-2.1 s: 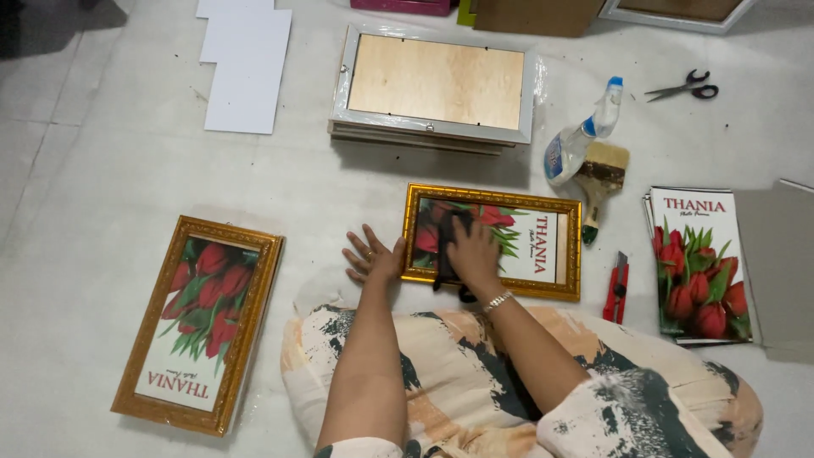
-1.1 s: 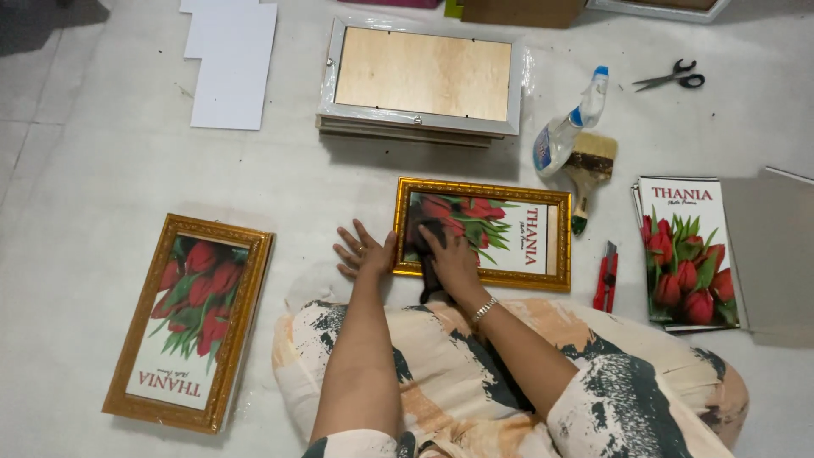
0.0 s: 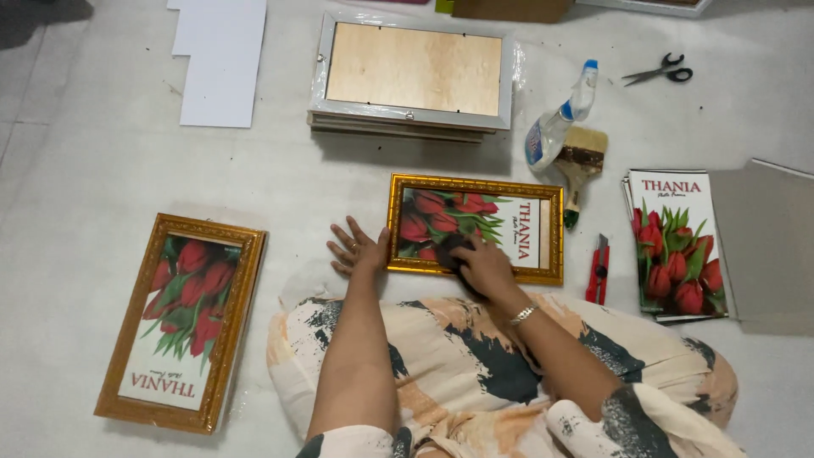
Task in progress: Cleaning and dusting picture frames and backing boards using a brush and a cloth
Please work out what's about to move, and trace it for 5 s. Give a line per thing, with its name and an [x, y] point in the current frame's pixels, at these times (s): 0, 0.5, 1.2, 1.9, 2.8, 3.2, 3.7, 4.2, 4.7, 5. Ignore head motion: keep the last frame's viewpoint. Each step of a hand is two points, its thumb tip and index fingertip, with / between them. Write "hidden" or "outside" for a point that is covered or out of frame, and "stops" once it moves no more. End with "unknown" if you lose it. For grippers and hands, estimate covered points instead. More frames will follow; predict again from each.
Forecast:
black and yellow cleaning cloth: [455, 253] [504, 258] [418, 203] [531, 248] [472, 234] [523, 231] [410, 225] [525, 247] [479, 245] [492, 242]
right hand: [465, 269]/[456, 257] [509, 268]/[501, 257] [420, 205]/[407, 190] [532, 260]/[523, 242] [467, 235]/[471, 211] [514, 228]/[533, 208] [395, 233]/[407, 200] [519, 257]/[523, 231] [495, 239]/[497, 221] [466, 250]/[485, 221]

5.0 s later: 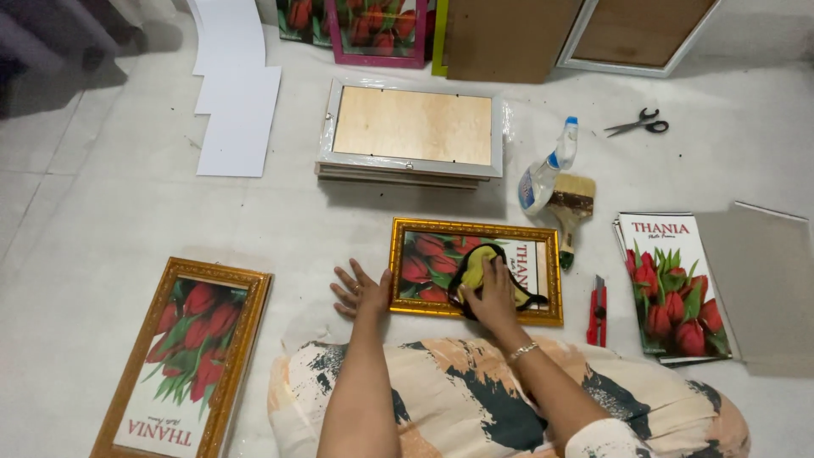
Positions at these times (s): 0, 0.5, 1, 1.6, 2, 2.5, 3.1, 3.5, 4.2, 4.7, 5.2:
black and yellow cleaning cloth: [490, 276] [436, 253] [522, 264] [432, 262] [523, 274] [412, 274] [511, 284] [428, 282] [453, 270] [462, 260] [503, 270]
left hand: [387, 266]/[350, 261] [387, 266]/[351, 260] [387, 266]/[351, 261] [387, 266]/[351, 261] [387, 266]/[350, 259] [386, 265]/[349, 259] [386, 270]/[350, 258] [406, 293]/[387, 269] [398, 287]/[385, 262] stops
right hand: [465, 285]/[483, 256] [424, 266]/[422, 235] [508, 263]/[530, 247] [432, 269]/[433, 250] [515, 276]/[526, 261] [419, 288]/[413, 267] [508, 296]/[495, 289] [428, 295]/[417, 281] [450, 272]/[457, 253] [459, 261]/[464, 244] [485, 261]/[495, 243]

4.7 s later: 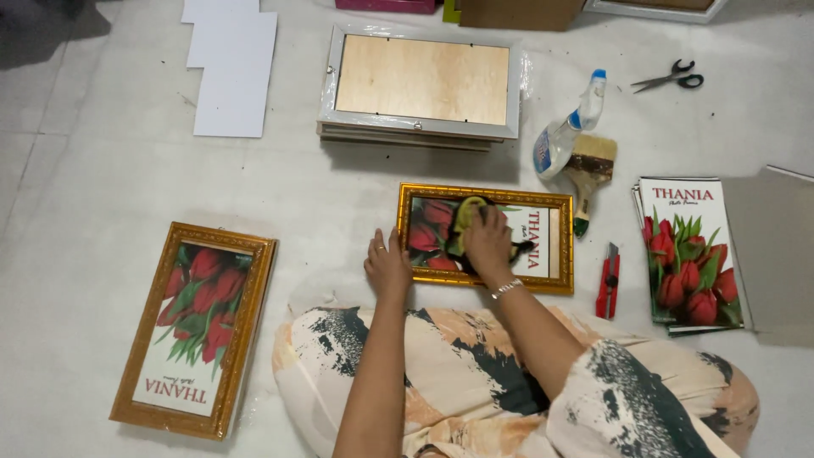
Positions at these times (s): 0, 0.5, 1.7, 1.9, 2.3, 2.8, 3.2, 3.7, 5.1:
black and yellow cleaning cloth: [474, 229] [517, 239] [493, 238] [445, 229] [486, 257] [483, 254] [434, 256] [545, 270] [543, 236]
left hand: [407, 254]/[395, 229] [404, 255]/[395, 228] [406, 253]/[395, 229] [405, 242]/[397, 229] [407, 252]/[397, 228] [403, 242]/[397, 229] [399, 239]/[396, 228] [403, 240]/[397, 229] [409, 250]/[392, 227]
right hand: [471, 230]/[477, 212] [498, 231]/[509, 212] [487, 232]/[503, 214] [434, 232]/[443, 208] [480, 257]/[479, 239] [473, 251]/[484, 233] [435, 265]/[421, 246] [536, 273]/[526, 256] [535, 237]/[530, 221]

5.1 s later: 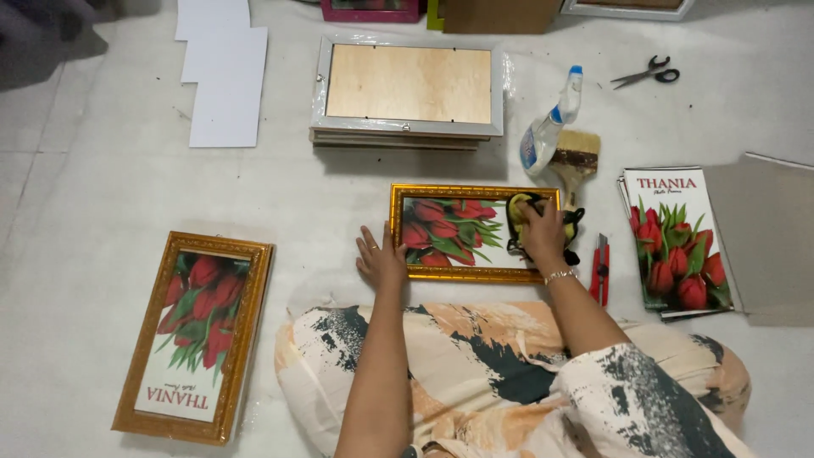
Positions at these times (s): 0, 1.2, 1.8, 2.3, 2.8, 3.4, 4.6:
black and yellow cleaning cloth: [534, 225] [462, 257] [447, 243] [433, 219] [432, 257] [426, 227] [486, 212]
right hand: [526, 227]/[520, 212] [458, 268]/[440, 257] [441, 255]/[428, 235] [429, 222]/[415, 206] [422, 269]/[415, 255] [422, 235]/[410, 222] [479, 219]/[473, 206]

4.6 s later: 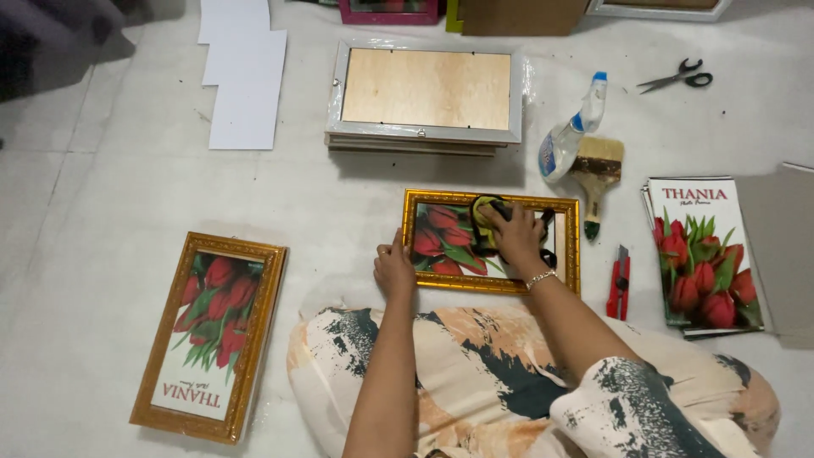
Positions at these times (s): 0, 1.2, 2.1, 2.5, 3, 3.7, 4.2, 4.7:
black and yellow cleaning cloth: [500, 224] [521, 259] [548, 246] [545, 250] [548, 231] [531, 238] [502, 268] [484, 242]
right hand: [493, 231]/[486, 217] [515, 262]/[509, 250] [541, 243]/[543, 227] [543, 250]/[546, 234] [551, 228]/[555, 217] [535, 242]/[521, 227] [500, 284]/[486, 268] [478, 248]/[469, 231]

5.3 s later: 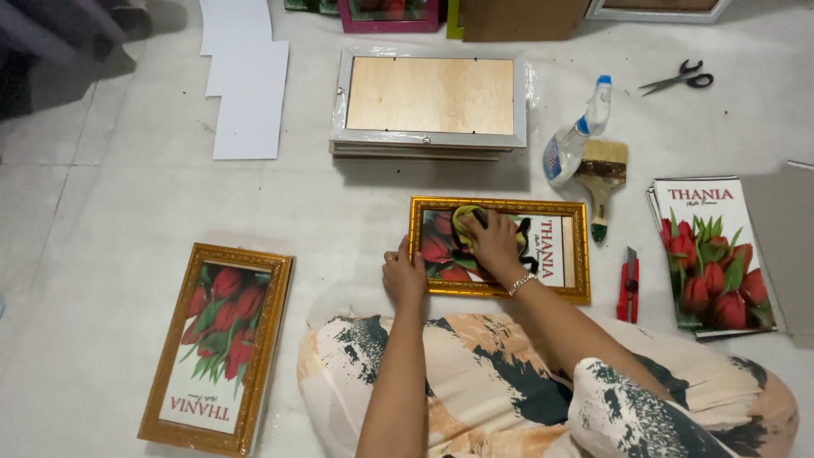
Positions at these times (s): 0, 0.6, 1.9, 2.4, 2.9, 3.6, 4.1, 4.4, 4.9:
black and yellow cleaning cloth: [481, 234] [463, 230] [539, 237] [506, 240] [484, 266] [464, 261] [555, 276] [549, 275] [443, 266]
right hand: [470, 237]/[465, 222] [451, 227]/[446, 215] [534, 234]/[540, 221] [496, 236]/[509, 219] [478, 273]/[471, 256] [457, 270]/[454, 252] [545, 278]/[541, 276] [532, 277]/[530, 275] [429, 273]/[427, 266]

